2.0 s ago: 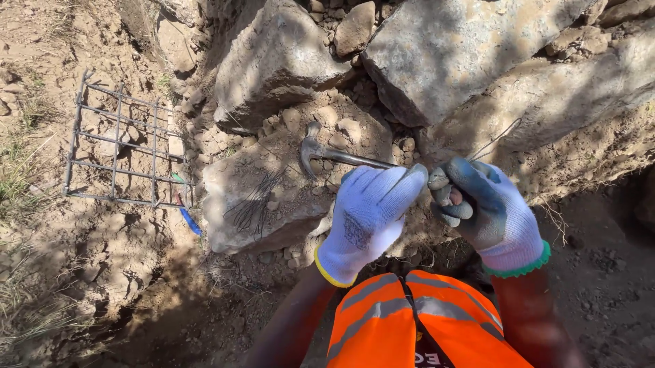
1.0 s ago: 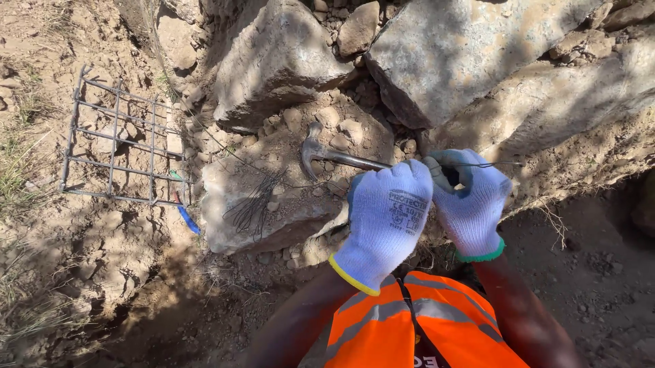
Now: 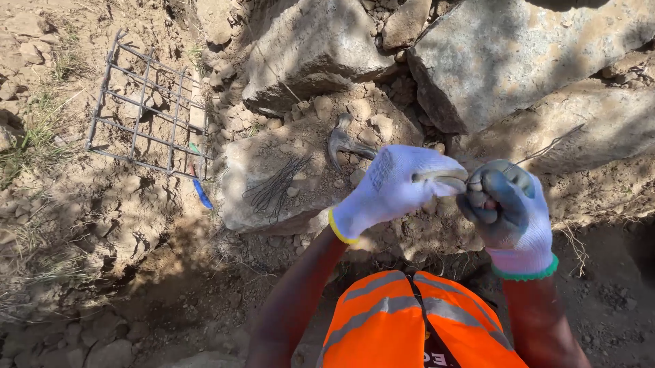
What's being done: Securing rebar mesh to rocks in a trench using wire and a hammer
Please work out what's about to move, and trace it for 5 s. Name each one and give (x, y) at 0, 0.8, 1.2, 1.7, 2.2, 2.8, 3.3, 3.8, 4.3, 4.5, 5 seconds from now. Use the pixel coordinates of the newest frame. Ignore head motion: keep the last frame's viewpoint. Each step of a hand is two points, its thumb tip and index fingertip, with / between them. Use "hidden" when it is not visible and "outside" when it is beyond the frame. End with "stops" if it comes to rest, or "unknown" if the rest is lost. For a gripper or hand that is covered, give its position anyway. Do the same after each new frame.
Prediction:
long strand of tie wire: (291, 92) (284, 139) (237, 127) (225, 147) (254, 111) (355, 61) (344, 71) (363, 57) (351, 35) (359, 29) (375, 17)
short folded wire piece: (548, 147) (510, 135) hidden hidden hidden hidden hidden hidden hidden hidden hidden
left hand: (458, 189)/(464, 169) (391, 161)/(405, 157) (441, 208)/(451, 219) (389, 242)/(406, 242) (436, 236)/(444, 244) (467, 205)/(477, 190) (452, 190)/(452, 185) (481, 195)/(467, 191) (449, 183)/(488, 177) (449, 179)/(487, 178) (517, 184)/(456, 192)
right hand: (486, 173)/(478, 191) (443, 166)/(444, 188) (362, 173)/(384, 190) (287, 174)/(290, 161) (368, 185)/(362, 208) (458, 202)/(449, 210) (553, 204)/(549, 180) (512, 189)/(501, 176) (514, 201)/(501, 165) (515, 205)/(508, 166) (508, 205)/(495, 188)

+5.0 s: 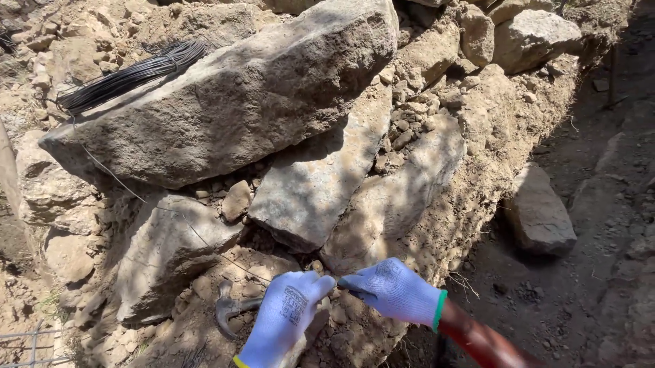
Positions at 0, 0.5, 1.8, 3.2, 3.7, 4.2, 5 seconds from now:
long strand of tie wire: (189, 225) (169, 226) (210, 212) (199, 214) (203, 216) (205, 212) (199, 209)
left hand: (334, 275)/(302, 303) (274, 268)/(245, 297) (325, 253)/(327, 256) (321, 242)/(317, 231) (320, 250)/(317, 233) (317, 254)/(317, 238) (320, 243)/(313, 226)
right hand: (355, 287)/(339, 281) (383, 285)/(357, 267) (374, 230)/(372, 227) (347, 192)/(338, 193) (346, 215)/(336, 219) (338, 194)/(329, 193) (335, 181)/(328, 182)

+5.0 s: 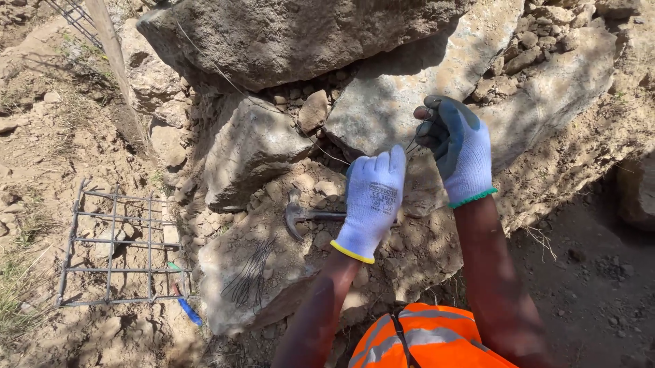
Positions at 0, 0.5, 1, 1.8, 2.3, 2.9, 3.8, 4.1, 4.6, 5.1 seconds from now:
steel claw hammer: (324, 215) (324, 215) (324, 215) (324, 215) (324, 215) (324, 215) (343, 226) (384, 202) (376, 157) (375, 151)
long strand of tie wire: (281, 113) (292, 111) (290, 114) (284, 113) (276, 107) (267, 103) (267, 105) (270, 108) (272, 110) (279, 113)
left hand: (401, 170)/(398, 151) (412, 167)/(413, 167) (415, 171)/(404, 184) (405, 181)/(406, 165) (382, 162)/(393, 159) (367, 135)/(360, 125) (359, 129)/(357, 119) (341, 128)/(357, 110) (353, 121)/(357, 116) (351, 119)/(355, 117)
right hand: (439, 100)/(427, 100) (493, 107)/(438, 100) (471, 119)/(439, 123) (481, 118)/(468, 112) (477, 107)/(473, 105) (436, 106)/(435, 99) (371, 236)/(369, 222) (407, 231)/(407, 219) (398, 175)/(393, 185) (398, 164)/(396, 181)

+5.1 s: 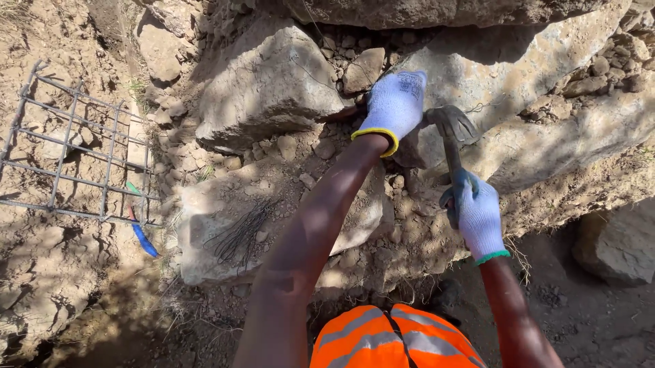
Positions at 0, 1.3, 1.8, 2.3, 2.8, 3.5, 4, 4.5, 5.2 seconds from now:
steel claw hammer: (451, 149) (442, 156) (442, 151) (444, 153) (372, 199) (366, 201) (372, 201) stops
long strand of tie wire: (330, 61) (328, 66) (329, 61) (324, 60) (322, 42) (325, 46) (341, 46) (336, 63) (352, 59)
left hand: (411, 96)/(415, 95) (412, 99)/(415, 98) (410, 98)/(414, 97) (410, 98)/(413, 96) (418, 110)/(419, 110) (416, 116)/(421, 122) (412, 146)/(409, 146) (417, 145)/(409, 143) (453, 142)/(440, 137)
right hand: (456, 167)/(441, 183) (446, 173)/(433, 189) (450, 179)/(441, 186) (456, 179)/(438, 189) (402, 215)/(406, 219) (397, 213)/(396, 202) (456, 174)/(461, 159) (442, 158)/(453, 145) (459, 145)/(458, 141)

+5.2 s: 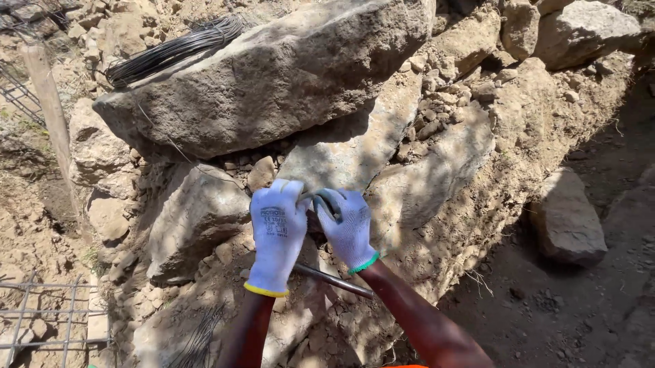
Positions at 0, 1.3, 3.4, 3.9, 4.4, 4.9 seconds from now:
long strand of tie wire: (210, 174) (202, 173) (255, 216) stops
short folded wire piece: hidden (348, 189) hidden (298, 279) (220, 321) outside
left hand: (313, 199)/(303, 198) (277, 217)/(289, 219) unknown
right hand: (314, 199)/(312, 197) (301, 224)/(311, 226) (316, 292)/(307, 303) (313, 278)/(306, 279) (312, 303)/(303, 302) (314, 303)/(310, 305)

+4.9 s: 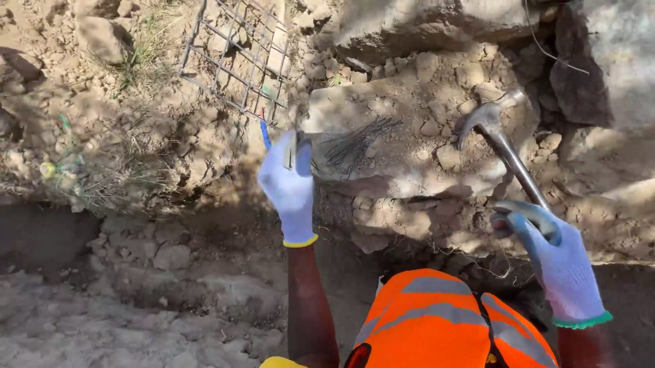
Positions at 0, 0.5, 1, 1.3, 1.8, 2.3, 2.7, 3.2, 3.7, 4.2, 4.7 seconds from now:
short folded wire piece: (303, 143) (439, 183) (356, 192) (337, 220) (335, 193) (310, 198) (315, 191) (328, 193) (338, 200) (342, 195) (335, 200)
bunch of short wire ties: (356, 143) (356, 143) (361, 141) (358, 145) (345, 150) (345, 150) (333, 157) (332, 160) (340, 158) stops
left hand: (297, 152)/(299, 132) (436, 181)/(443, 178) (325, 188)/(324, 177) (304, 214)/(308, 203) (313, 185)/(308, 174) (294, 201)/(306, 188) (317, 188)/(317, 180) (321, 192)/(333, 188) (330, 205)/(330, 209) (335, 203)/(332, 193) (328, 202)/(330, 200)
right hand: (509, 213)/(495, 205) (454, 217)/(456, 186) (384, 140)/(383, 122) (364, 130)/(363, 123) (348, 188)/(355, 187) (365, 145)/(360, 135) (345, 130)/(342, 129) (349, 152)/(355, 150) (354, 140)/(350, 138) (358, 148)/(353, 149) (351, 133)/(348, 130)

